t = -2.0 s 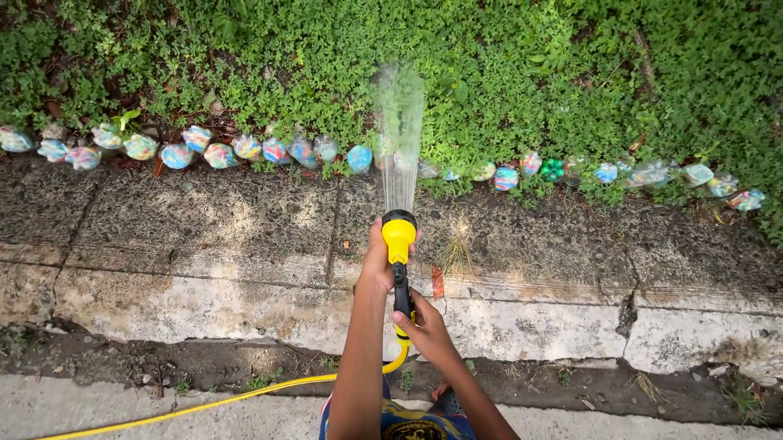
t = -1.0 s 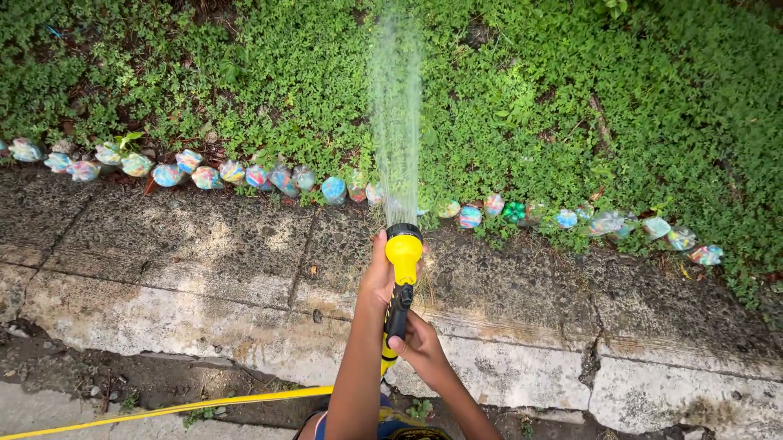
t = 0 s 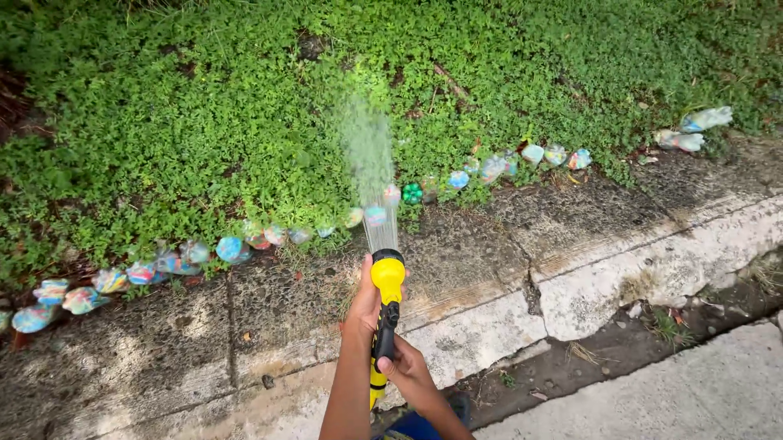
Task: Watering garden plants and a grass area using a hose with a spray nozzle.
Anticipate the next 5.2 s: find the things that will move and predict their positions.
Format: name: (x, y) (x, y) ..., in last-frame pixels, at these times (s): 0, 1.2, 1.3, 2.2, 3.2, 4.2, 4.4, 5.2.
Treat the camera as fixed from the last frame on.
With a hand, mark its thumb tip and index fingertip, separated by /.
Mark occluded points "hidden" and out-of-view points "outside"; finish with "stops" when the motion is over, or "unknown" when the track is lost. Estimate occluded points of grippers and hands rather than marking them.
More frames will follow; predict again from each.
yellow and black spray nozzle with hose: (390, 293) (450, 226) (458, 222) (509, 197) (541, 180) (525, 193) (541, 200) (545, 235)
left hand: (365, 254)/(399, 261) (449, 212)/(457, 215) (455, 202)/(465, 210) (503, 169)/(503, 176) (573, 223)/(539, 207) (535, 217)/(518, 206) (547, 229)/(533, 217) (546, 259)/(530, 242)
right hand: (380, 358)/(374, 334) (430, 289)/(433, 269) (438, 283)/(439, 269) (500, 274)/(482, 260) (525, 253)/(515, 246) (547, 266)/(530, 246) (567, 177)/(534, 186) (552, 189)/(528, 206)

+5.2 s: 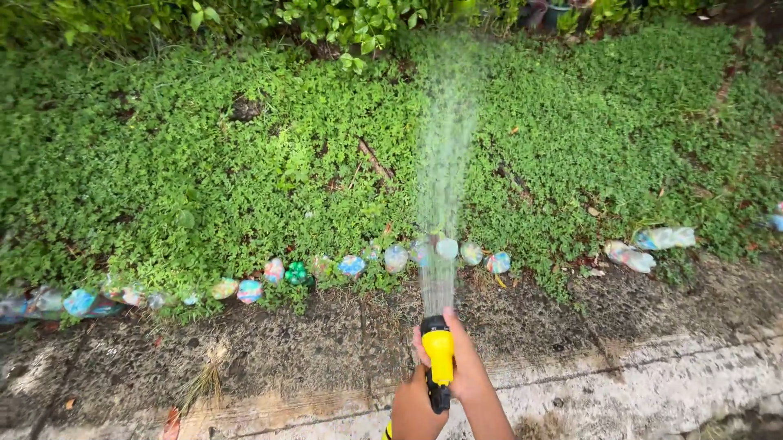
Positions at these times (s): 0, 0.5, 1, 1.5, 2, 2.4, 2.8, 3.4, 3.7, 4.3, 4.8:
yellow and black spray nozzle with hose: (440, 363) (396, 371) (353, 367) (327, 364) (288, 354) (257, 295) (267, 304) (281, 280) (287, 285) (301, 289) (296, 298)
left hand: (441, 392)/(429, 366) (405, 401)/(388, 375) (359, 393)/(349, 375) (339, 383)/(323, 361) (301, 377)/(279, 350) (270, 324)/(257, 309) (279, 335)/(265, 316) (305, 297)/(285, 300) (308, 309)/(287, 298) (315, 322)/(296, 305) (303, 328)/(289, 309)
right hand: (449, 311)/(426, 324) (391, 313)/(375, 331) (355, 310)/(335, 328) (319, 311)/(310, 327) (271, 302)/(265, 322) (242, 243)/(238, 265) (255, 251)/(249, 270) (254, 229)/(259, 257) (264, 234)/(267, 262) (291, 231)/(284, 258) (291, 241)/(284, 265)

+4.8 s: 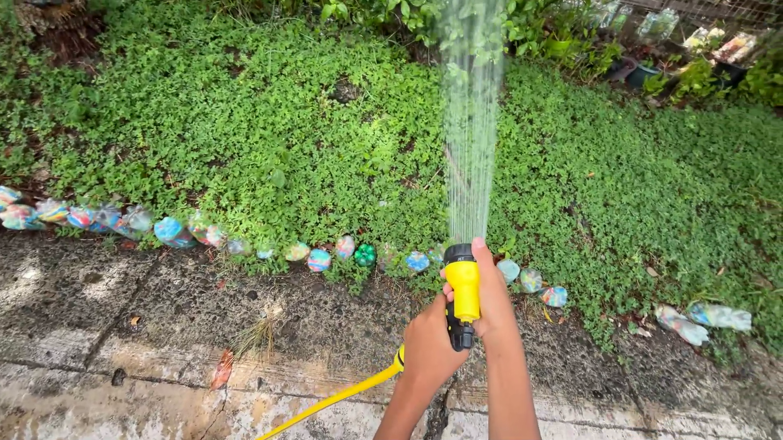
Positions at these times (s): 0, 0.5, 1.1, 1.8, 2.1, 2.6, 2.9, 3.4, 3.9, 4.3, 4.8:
yellow and black spray nozzle with hose: (464, 297) (474, 306) (491, 323) (506, 346) (523, 350) (551, 349) (585, 350) (653, 378) (672, 396) (654, 410) (661, 401)
left hand: (464, 329)/(449, 305) (471, 341)/(458, 324) (486, 356)/(474, 341) (501, 376)/(489, 367) (516, 379)/(504, 367) (543, 375)/(530, 361) (580, 381)/(570, 361) (654, 409)/(641, 393) (681, 426)/(668, 411) outside/(644, 427) (665, 431)/(648, 397)
right hand: (481, 242)/(454, 261) (494, 254)/(462, 274) (515, 275)/(481, 294) (528, 308)/(500, 320) (550, 314)/(518, 324) (578, 316)/(543, 323) (613, 315)/(575, 323) (688, 338)/(648, 343) (707, 363)/(668, 367) (688, 365)/(651, 375) (682, 367)/(651, 377)

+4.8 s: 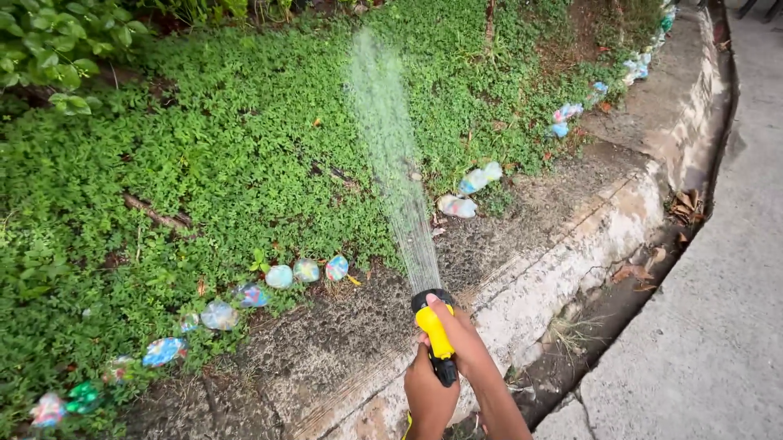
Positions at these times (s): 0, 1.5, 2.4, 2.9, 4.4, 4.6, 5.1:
yellow and black spray nozzle with hose: (437, 336) (484, 289) (493, 296) (464, 322) (370, 389) (368, 391) (369, 409)
left hand: (451, 359)/(430, 335) (498, 312)/(474, 293) (508, 311)/(479, 296) (477, 333)/(449, 320) (398, 390)/(387, 387) (398, 388)/(391, 389) (396, 406)/(380, 400)
right hand: (432, 299)/(423, 316) (473, 250)/(464, 273) (478, 259)/(472, 273) (448, 287)/(440, 292) (331, 373)/(339, 380) (330, 376)/(348, 388) (331, 393)/(340, 386)

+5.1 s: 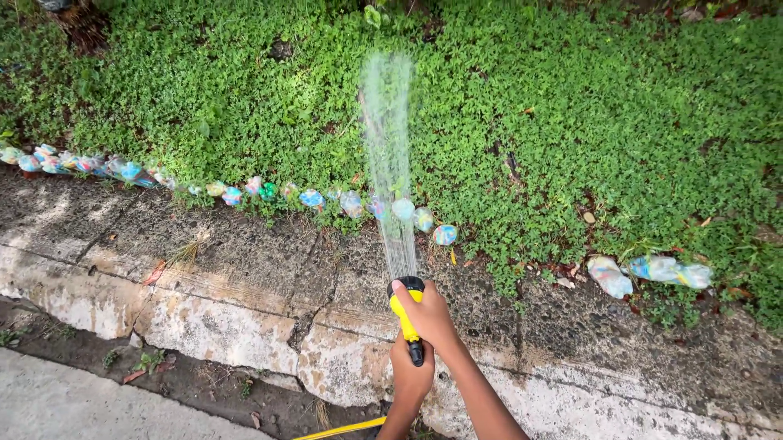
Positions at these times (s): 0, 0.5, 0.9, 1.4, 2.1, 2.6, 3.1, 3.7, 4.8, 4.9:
yellow and black spray nozzle with hose: (410, 320) (433, 313) (456, 324) (485, 322) (506, 294) (480, 310) (474, 303) (564, 315) (474, 334) (496, 345)
left hand: (426, 337)/(421, 325) (448, 333)/(444, 320) (470, 351)/(466, 342) (495, 349)/(488, 334) (516, 320)/(506, 294) (491, 336)/(483, 313) (484, 326)/(475, 310) (572, 343)/(569, 328) (470, 359)/(465, 347) (491, 374)/(485, 358)
right hand: (396, 285)/(407, 295) (423, 274)/(425, 293) (447, 291)/(446, 309) (482, 284)/(478, 304) (510, 244)/(500, 257) (476, 269)/(472, 288) (467, 263)/(463, 278) (573, 270)/(572, 286) (483, 299)/(465, 318) (509, 309)/(491, 325)

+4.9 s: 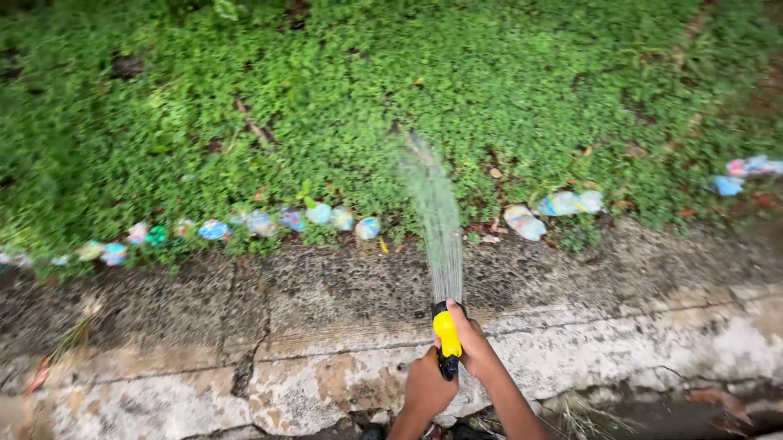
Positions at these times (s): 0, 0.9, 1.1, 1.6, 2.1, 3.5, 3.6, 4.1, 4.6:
yellow and black spray nozzle with hose: (448, 339) (514, 300) (524, 304) (421, 300) (407, 363) (471, 325) (474, 339) (551, 327) (573, 358)
left hand: (452, 370)/(442, 355) (514, 327)/(498, 311) (527, 330)/(512, 320) (434, 325)/(419, 305) (419, 394)/(410, 364) (482, 355)/(466, 332) (479, 371)/(465, 347) (557, 362)/(537, 342) (578, 399)/(560, 384)
right hand: (450, 300)/(438, 320) (519, 259)/(500, 281) (530, 264)/(511, 285) (415, 259)/(410, 281) (400, 323)/(399, 345) (475, 280)/(464, 303) (476, 296)/(466, 316) (561, 278)/(537, 298) (580, 317)/(558, 338)

